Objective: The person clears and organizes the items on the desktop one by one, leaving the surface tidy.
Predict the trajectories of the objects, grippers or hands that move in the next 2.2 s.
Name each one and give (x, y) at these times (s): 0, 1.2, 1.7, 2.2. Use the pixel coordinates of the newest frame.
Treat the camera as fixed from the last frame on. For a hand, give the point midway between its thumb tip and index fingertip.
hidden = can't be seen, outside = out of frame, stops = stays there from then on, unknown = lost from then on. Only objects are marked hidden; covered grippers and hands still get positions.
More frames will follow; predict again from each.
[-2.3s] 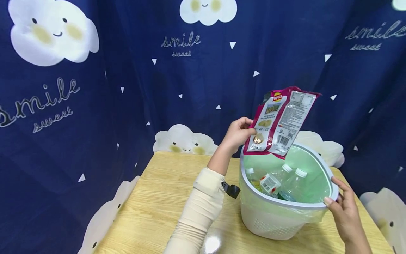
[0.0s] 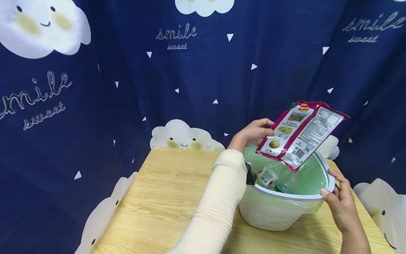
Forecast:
magenta and white chip bag: (301, 135) (291, 163) (287, 161) (284, 180)
left hand: (277, 131) (276, 150) (272, 153) (276, 150)

